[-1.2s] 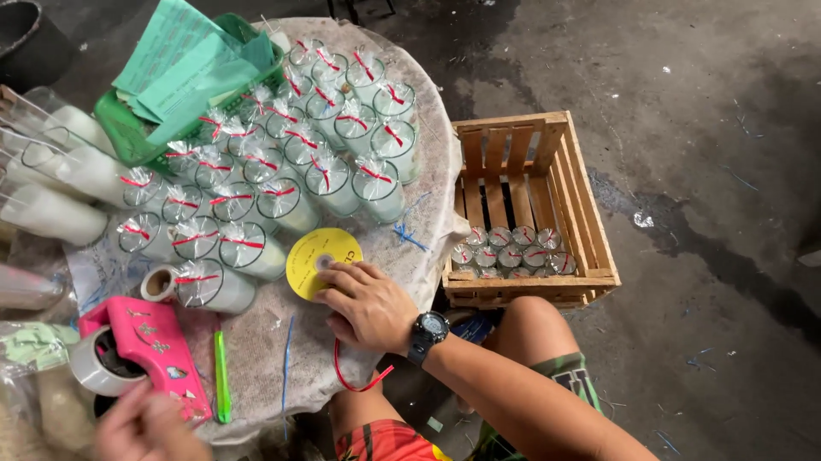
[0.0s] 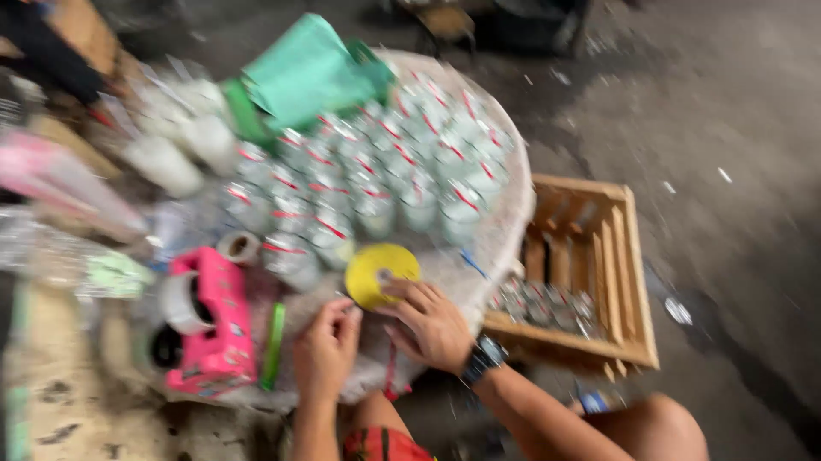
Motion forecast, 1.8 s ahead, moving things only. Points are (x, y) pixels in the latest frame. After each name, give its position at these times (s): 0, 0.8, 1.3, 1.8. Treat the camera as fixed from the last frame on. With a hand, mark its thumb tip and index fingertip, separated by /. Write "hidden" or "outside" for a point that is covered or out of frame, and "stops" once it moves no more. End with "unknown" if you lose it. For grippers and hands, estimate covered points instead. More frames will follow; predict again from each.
right hand: (387, 325)/(375, 307) outside (489, 456)/(482, 448) (510, 363)/(507, 360)

